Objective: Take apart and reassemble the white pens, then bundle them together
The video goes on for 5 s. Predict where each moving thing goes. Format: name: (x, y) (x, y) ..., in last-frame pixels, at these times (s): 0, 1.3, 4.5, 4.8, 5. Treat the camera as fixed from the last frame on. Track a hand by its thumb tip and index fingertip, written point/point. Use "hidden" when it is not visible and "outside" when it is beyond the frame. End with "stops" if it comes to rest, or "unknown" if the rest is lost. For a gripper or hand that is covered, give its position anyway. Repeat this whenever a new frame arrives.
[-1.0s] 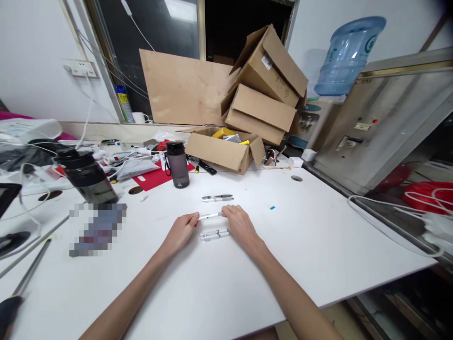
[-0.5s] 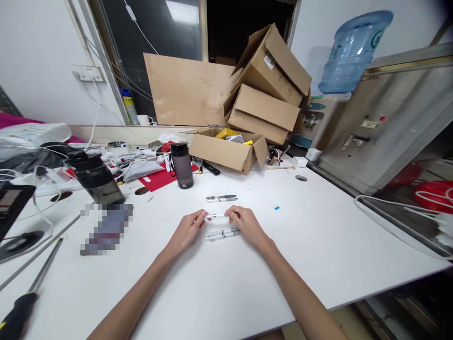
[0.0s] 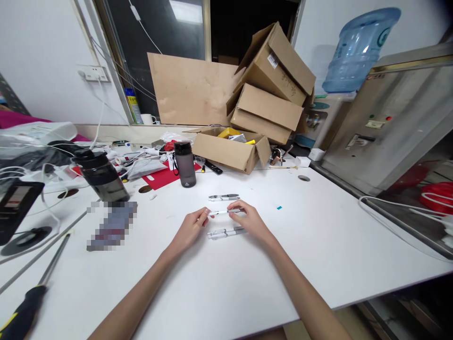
left hand: (210, 209)/(208, 224) (208, 210)/(213, 227) (213, 219)/(217, 229) (208, 214)/(212, 227) (208, 212)/(212, 226)

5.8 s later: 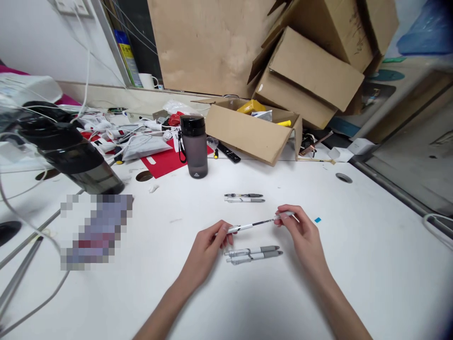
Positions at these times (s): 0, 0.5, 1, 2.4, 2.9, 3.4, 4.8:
white pen with grey grip: (242, 228) (241, 229) (243, 229) (233, 225) (227, 219) (225, 219) (230, 219)
black pen refill: (263, 222) (258, 227) (260, 226) (270, 211) (268, 210) stops
left hand: (228, 224)/(233, 245) (229, 225)/(233, 245) (232, 227)/(234, 246) (226, 221)/(226, 239) (225, 222)/(227, 221) stops
right hand: (283, 213)/(280, 212) (268, 221)/(266, 234) (271, 219)/(272, 239) (286, 209)/(284, 224) (285, 209)/(283, 223) (282, 211)/(278, 212) (285, 211)/(281, 213)

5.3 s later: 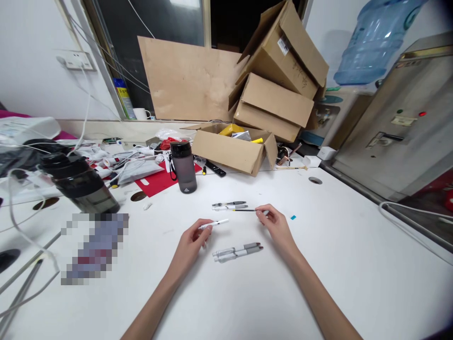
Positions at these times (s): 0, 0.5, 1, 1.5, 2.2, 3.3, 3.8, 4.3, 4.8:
white pen with grey grip: (215, 223) (215, 224) (215, 225) (212, 221) (215, 221) (219, 222) (226, 226) (229, 230) (229, 230)
black pen refill: (246, 210) (249, 213) (250, 213) (246, 212) (243, 215) (238, 216) (239, 222) hidden hidden
left hand: (212, 227)/(215, 225) (212, 227)/(215, 226) (212, 227)/(216, 228) (209, 223)/(212, 224) (210, 224)/(213, 225) (212, 226)/(216, 225) (218, 229)/(221, 228) (220, 233)/(224, 232) (222, 235)/(224, 230)
right hand: (257, 211)/(257, 213) (261, 208)/(264, 223) (264, 206)/(266, 225) (259, 212)/(260, 215) (256, 214)/(256, 216) (257, 212)/(256, 210) (247, 219)/(246, 218) (245, 220)/(244, 225) (247, 219)/(241, 226)

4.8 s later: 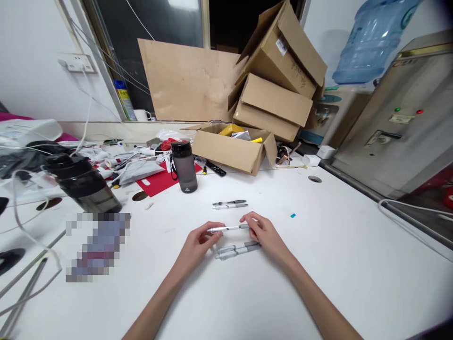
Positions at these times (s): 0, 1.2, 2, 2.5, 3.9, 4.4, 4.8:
white pen with grey grip: (229, 228) (230, 223) (225, 227) (212, 261) (267, 221) stops
left hand: (223, 232)/(225, 228) (221, 229)/(224, 225) (214, 223)/(218, 225) (228, 234)/(230, 248) (212, 227)/(215, 234) stops
right hand: (247, 217)/(242, 224) (249, 215)/(242, 217) (243, 225)/(236, 226) (233, 232)/(226, 230) (286, 201)/(284, 203) (284, 202)/(285, 201) (287, 202)/(287, 200)

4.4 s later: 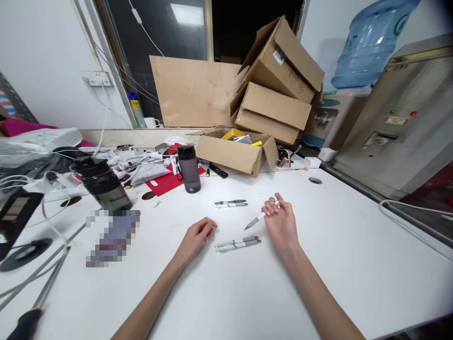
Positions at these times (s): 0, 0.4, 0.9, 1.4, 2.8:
white pen with grey grip: (262, 215) (264, 215) (265, 214) (264, 214) (230, 231)
left hand: (214, 223)/(217, 230) (213, 223)/(217, 230) (214, 223)/(217, 230) (214, 224)/(218, 231) (230, 233)/(231, 226)
right hand: (279, 198)/(279, 198) (281, 198)/(282, 196) (283, 197)/(282, 194) (282, 198)/(282, 196) (233, 230)/(233, 231)

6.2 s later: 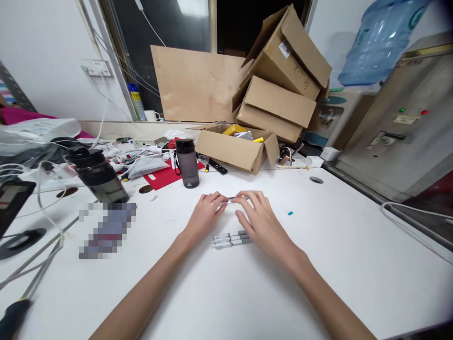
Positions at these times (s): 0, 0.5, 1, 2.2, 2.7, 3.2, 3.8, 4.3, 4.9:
white pen with grey grip: (230, 202) (228, 211) (228, 212) (227, 216) (227, 215) (223, 215) (220, 214) (222, 215) (215, 214)
black pen refill: hidden hidden hidden hidden hidden (234, 209) (234, 209) (234, 211) (242, 200)
left hand: (227, 204)/(229, 203) (223, 212)/(228, 211) (219, 217)/(223, 219) (216, 221)/(224, 221) (218, 218)/(223, 226) (217, 222)/(230, 210) (210, 221)/(230, 211) (213, 222)/(231, 212) (214, 215)/(220, 211)
right hand: (238, 211)/(227, 205) (236, 211)/(236, 219) (236, 211)/(235, 218) (237, 213)/(232, 215) (238, 213)/(236, 210) (244, 206)/(240, 206) (252, 200)/(249, 201) (241, 207)/(241, 215) (253, 198)/(251, 204)

